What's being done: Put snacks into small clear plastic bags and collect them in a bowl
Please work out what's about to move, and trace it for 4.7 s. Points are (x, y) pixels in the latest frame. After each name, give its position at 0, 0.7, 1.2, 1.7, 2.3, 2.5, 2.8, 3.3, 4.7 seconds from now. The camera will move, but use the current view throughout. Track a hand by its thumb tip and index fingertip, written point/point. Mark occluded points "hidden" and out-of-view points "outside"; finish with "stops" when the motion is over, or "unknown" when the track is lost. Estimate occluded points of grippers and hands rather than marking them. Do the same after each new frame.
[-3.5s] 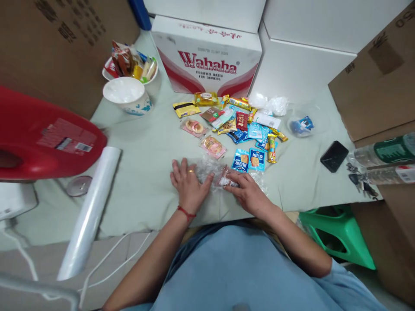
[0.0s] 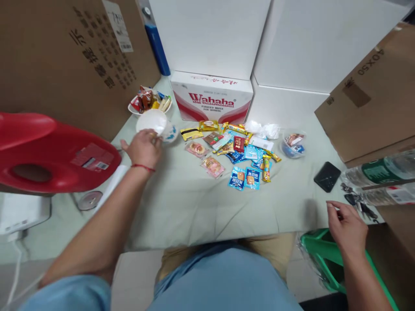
white paper cup with blue print: (156, 126) (218, 195) (216, 200) (223, 198) (221, 197) (220, 196) (219, 208) (222, 210) hidden
crumpled wad of clear plastic: (152, 122) (214, 191) (214, 202) (306, 124) (270, 123) stops
small clear plastic bag: hidden hidden hidden (223, 198) (217, 200) (218, 199) (215, 208) (257, 120) (250, 132)
left hand: (166, 135)/(167, 139) (211, 214)/(221, 206) (206, 212)/(208, 199) (204, 215)/(215, 205) (216, 200)/(209, 180) (215, 198)/(211, 182) (206, 198)/(210, 187) (212, 201)/(209, 196) (181, 154)/(181, 150)
right hand: (327, 204)/(324, 201) (219, 198)/(214, 188) (220, 206)/(218, 194) (291, 127)/(296, 122) (220, 198)/(219, 199) (216, 198)/(216, 199) (224, 202)/(219, 198) (272, 126)/(278, 121) unknown

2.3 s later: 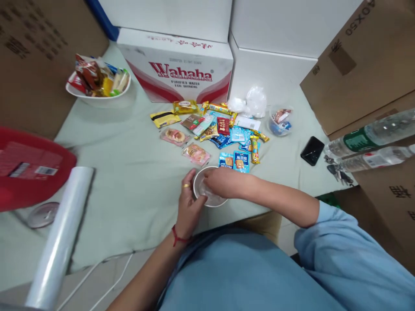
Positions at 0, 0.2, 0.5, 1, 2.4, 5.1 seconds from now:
white paper cup with blue print: (211, 187) (209, 186) (210, 198) (213, 199) hidden hidden
small clear plastic bag: (207, 189) (208, 188) (207, 198) (242, 98) (235, 113) (235, 113)
white square plastic bowl: (99, 89) (99, 89) (99, 89) (99, 89) (99, 89) (226, 165)
left hand: (205, 191)/(195, 170) (204, 189)/(198, 173) (193, 191)/(197, 178) (201, 193)/(197, 188) (155, 145)/(154, 141) (194, 156)/(202, 152)
right hand: (209, 188)/(208, 189) (205, 189)/(206, 190) (214, 192)/(208, 188) (259, 102)/(265, 96) unknown

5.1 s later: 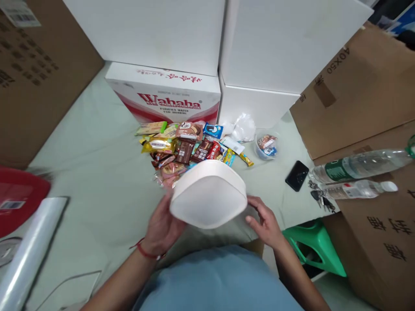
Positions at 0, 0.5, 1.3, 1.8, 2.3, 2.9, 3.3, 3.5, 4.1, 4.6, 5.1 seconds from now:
small clear plastic bag: (229, 131) (229, 131) (234, 133) (249, 149) (220, 190) (183, 195) (205, 200) (195, 193) (203, 194) (203, 191) (197, 196)
white square plastic bowl: (209, 195) (167, 196) (84, 199) stops
right hand: (246, 217)/(242, 201) (277, 167)/(275, 163) (235, 132)/(231, 130) (247, 147)/(251, 150) (224, 189)/(226, 193) (247, 142)/(248, 142) (211, 197)/(215, 193) (218, 190)/(221, 190) (197, 202)/(203, 202) (222, 196)/(224, 197) (197, 213)/(199, 211)

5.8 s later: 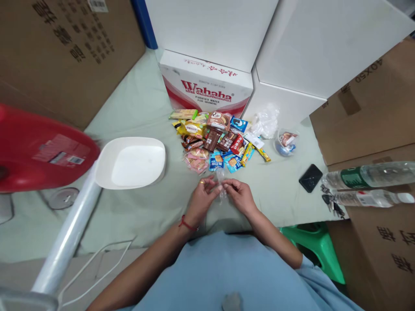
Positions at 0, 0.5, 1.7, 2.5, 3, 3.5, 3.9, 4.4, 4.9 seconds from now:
small clear plastic bag: (220, 184) (219, 184) (225, 183) (220, 177) (222, 193) (223, 195) (225, 189) (216, 178) (221, 186)
left hand: (221, 186)/(213, 185) (211, 182)/(205, 182) (215, 180)/(212, 183) (228, 189)/(224, 180) (211, 187)/(208, 184) (216, 192)/(216, 186) (200, 180)/(197, 183) (192, 166)/(187, 170) (215, 183)/(212, 189)
right hand: (223, 185)/(220, 185) (239, 179)/(238, 180) (243, 180)/(242, 178) (225, 186)/(221, 188) (238, 181)/(236, 182) (238, 183)/(237, 183) (243, 181)/(242, 182) (249, 177)/(247, 175) (240, 191)/(236, 191)

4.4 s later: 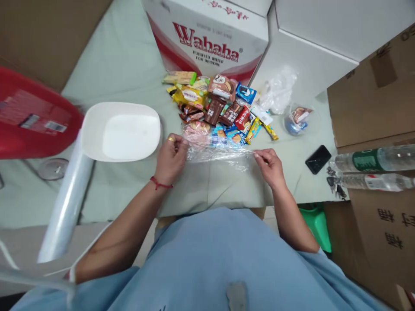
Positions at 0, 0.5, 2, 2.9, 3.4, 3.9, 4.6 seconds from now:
small clear plastic bag: (219, 153) (224, 162) (223, 171) (225, 179) (227, 175) (228, 175) (226, 182)
red and white snack packet: (243, 118) (243, 118) (243, 118) (243, 118) (240, 119) (291, 132) (227, 172)
left hand: (191, 139)/(186, 144) (217, 158)/(214, 165) (197, 179)/(206, 176) (204, 171)/(205, 155) (199, 176)/(205, 161) (207, 183)/(203, 160) (203, 177)/(203, 160)
right hand: (255, 153)/(252, 152) (245, 168)/(240, 168) (247, 157)/(245, 162) (244, 160)/(240, 149) (239, 128)/(242, 112) (293, 133)/(291, 127) (230, 181)/(221, 162)

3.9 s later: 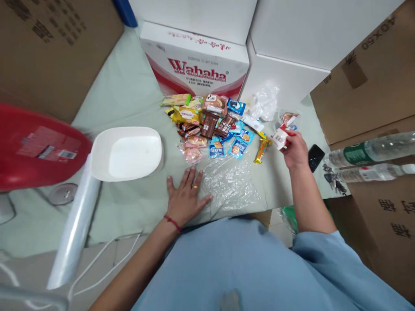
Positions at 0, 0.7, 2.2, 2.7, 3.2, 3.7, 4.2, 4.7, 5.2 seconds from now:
small clear plastic bag: (228, 184) (227, 191) (221, 176) (219, 171) (209, 169) (204, 179) (204, 178) (209, 178) (211, 183)
red and white snack packet: (281, 137) (227, 181) (218, 177) (211, 170) (208, 169) (213, 183) (213, 184) (215, 183) (217, 184)
left hand: (209, 194)/(203, 172) (205, 189)/(203, 172) (194, 182)/(198, 177) (192, 169)/(191, 170) (187, 165)/(188, 166) (186, 181)/(185, 182) (174, 182)/(165, 175) (208, 187)/(214, 180) (209, 187)/(214, 181)
right hand: (283, 138)/(280, 133) (231, 189)/(220, 172) (248, 174)/(246, 178) (241, 159)/(241, 159) (207, 175)/(205, 163) (217, 181)/(215, 181) (211, 178)/(209, 181) (215, 168)/(213, 170) (213, 174)/(210, 175)

